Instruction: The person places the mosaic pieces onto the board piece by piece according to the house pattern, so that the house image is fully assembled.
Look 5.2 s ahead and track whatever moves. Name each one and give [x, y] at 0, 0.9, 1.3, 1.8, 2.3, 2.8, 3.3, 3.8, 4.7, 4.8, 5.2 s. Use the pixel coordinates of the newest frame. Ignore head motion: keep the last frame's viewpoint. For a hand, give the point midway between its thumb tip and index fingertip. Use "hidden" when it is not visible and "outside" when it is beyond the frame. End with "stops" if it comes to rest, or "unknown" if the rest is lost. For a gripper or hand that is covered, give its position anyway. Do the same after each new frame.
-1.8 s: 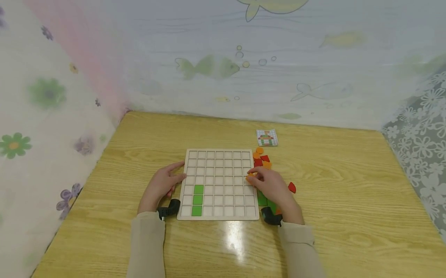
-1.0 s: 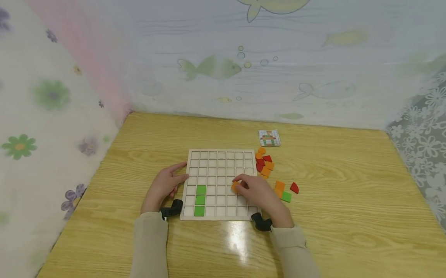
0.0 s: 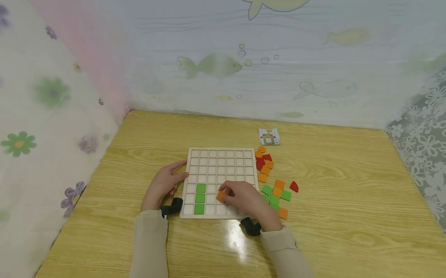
orange square tile: [221, 196] [212, 203] [209, 206] stops
right hand: [218, 194] [208, 200] [206, 203] [207, 204] [218, 194] [233, 186] [243, 181] [256, 178] stops

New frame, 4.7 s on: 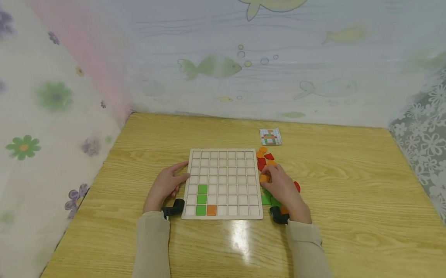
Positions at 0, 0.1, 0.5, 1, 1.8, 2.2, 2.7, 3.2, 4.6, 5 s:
orange square tile: [264, 178] [264, 178] [264, 178] [262, 176] [241, 189] [233, 194] [228, 200] [223, 204] [222, 209] [222, 210]
right hand: [260, 179] [260, 180] [257, 179] [255, 176] [238, 187] [229, 192] [225, 198] [220, 202] [220, 205] [221, 208]

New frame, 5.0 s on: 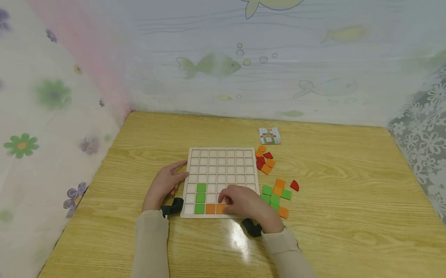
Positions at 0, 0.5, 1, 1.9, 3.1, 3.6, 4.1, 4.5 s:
right hand: [220, 207] [231, 193] [244, 186] [261, 182] [264, 189] [265, 189] [265, 187] [261, 187]

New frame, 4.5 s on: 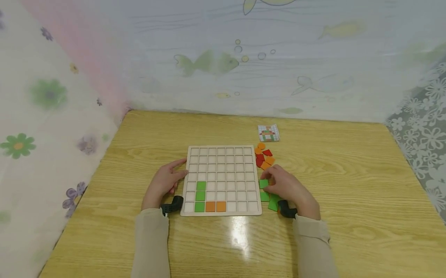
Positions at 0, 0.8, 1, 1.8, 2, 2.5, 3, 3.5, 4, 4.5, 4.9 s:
green square tile: [263, 184] [265, 176] [266, 173] [246, 183] [243, 188] [239, 194] [233, 201] [231, 203] [231, 205] [231, 206] [236, 215]
right hand: [260, 185] [260, 175] [261, 172] [243, 181] [240, 187] [235, 194] [231, 201] [228, 203] [228, 203] [228, 202] [228, 193]

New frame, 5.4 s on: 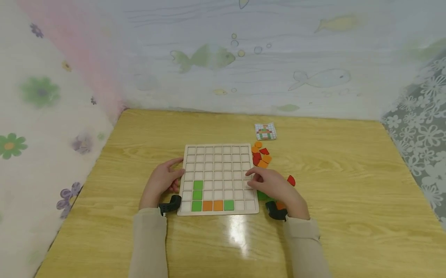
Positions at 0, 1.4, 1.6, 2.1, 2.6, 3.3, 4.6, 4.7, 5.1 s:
green square tile: hidden [287, 193] [287, 195] [286, 194] [285, 192] [281, 185] [242, 201] [240, 202] [237, 203]
left hand: [183, 164] [184, 176] stops
right hand: [245, 180] [283, 191] [283, 194] [283, 195] [281, 192] [274, 183] [238, 200] [236, 200] [233, 201]

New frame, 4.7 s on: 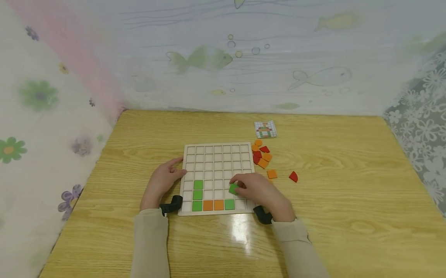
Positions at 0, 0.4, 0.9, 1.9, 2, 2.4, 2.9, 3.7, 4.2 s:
right hand: [230, 187] [227, 188] [227, 191] [228, 190] [229, 188] [234, 183] [249, 175] [260, 177] [258, 181]

